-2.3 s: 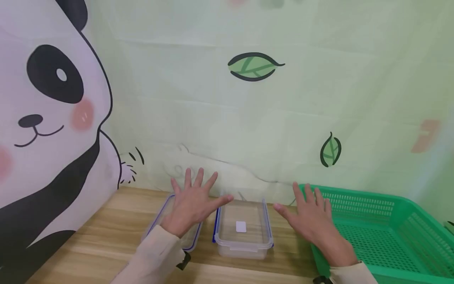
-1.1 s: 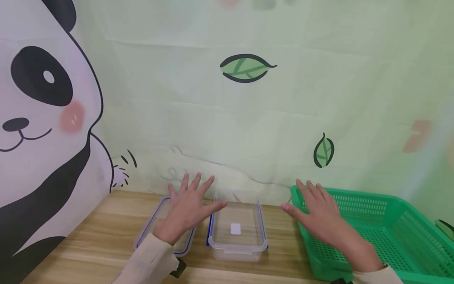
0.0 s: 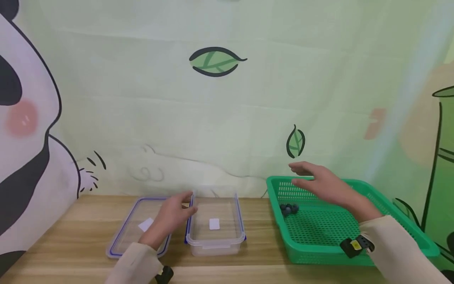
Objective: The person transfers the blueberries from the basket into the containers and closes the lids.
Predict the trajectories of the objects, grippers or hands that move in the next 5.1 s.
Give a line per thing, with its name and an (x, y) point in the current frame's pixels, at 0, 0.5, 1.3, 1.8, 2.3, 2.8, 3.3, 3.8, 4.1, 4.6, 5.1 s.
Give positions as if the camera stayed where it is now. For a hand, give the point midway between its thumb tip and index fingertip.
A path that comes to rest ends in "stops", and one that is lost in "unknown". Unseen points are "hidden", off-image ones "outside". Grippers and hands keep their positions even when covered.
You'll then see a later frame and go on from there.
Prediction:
dark blueberry: hidden hidden hidden hidden hidden (297, 212) (293, 192) (286, 169) (279, 169) (253, 183) (228, 199)
right hand: (281, 171) (283, 175) (286, 190) (286, 201) (286, 206) (288, 207) (283, 188) (279, 168) (273, 167) (249, 182) (225, 195)

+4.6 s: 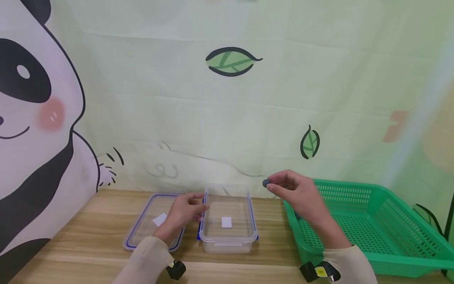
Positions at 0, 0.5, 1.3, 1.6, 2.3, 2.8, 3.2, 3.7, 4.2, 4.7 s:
dark blueberry: (266, 183) (240, 198) (221, 226) (210, 225) stops
right hand: (262, 181) (238, 194) (220, 218) (219, 220) (231, 201) (260, 175) (278, 160) (290, 158) (293, 172) (298, 188)

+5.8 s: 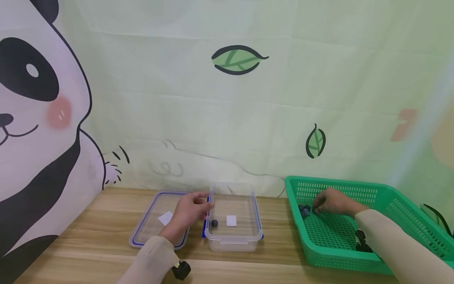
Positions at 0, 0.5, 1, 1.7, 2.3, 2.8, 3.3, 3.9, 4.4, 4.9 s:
dark blueberry: (316, 211) (312, 203) (300, 174) (278, 173) (250, 196) (230, 221) (211, 234) stops
right hand: (306, 205) (303, 198) (293, 172) (273, 172) (248, 192) (231, 213) (226, 221) (235, 205) (261, 183) (286, 170)

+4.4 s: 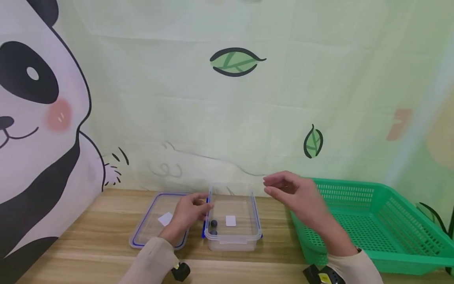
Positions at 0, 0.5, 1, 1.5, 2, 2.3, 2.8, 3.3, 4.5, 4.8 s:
dark blueberry: hidden hidden hidden hidden hidden hidden (306, 209) (308, 212) (302, 187) (305, 172)
right hand: (259, 183) (284, 169) (292, 171) (294, 181) (297, 193) (298, 198) (299, 204) (300, 206) (295, 184) (297, 171)

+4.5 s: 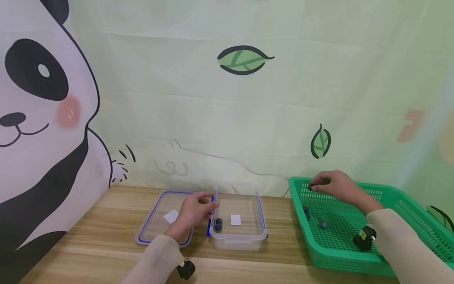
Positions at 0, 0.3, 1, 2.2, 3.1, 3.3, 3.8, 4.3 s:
dark blueberry: (310, 188) (313, 173) (299, 165) (254, 204) (237, 226) (224, 241) stops
right hand: (301, 184) (303, 171) (292, 165) (250, 200) (233, 220) (232, 220) (238, 211) (267, 186)

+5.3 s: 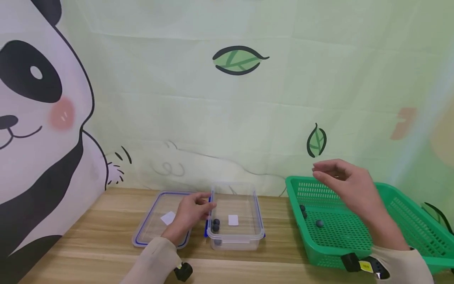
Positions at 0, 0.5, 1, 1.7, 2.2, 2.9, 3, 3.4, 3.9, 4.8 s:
lighter blue blueberry: (319, 223) (319, 223) (319, 223) (319, 223) (320, 222) (319, 201) (319, 192) (319, 171) (309, 167) (273, 193)
right hand: (304, 168) (310, 165) (308, 186) (311, 213) (310, 216) (308, 196) (308, 189) (310, 169) (302, 168) (267, 191)

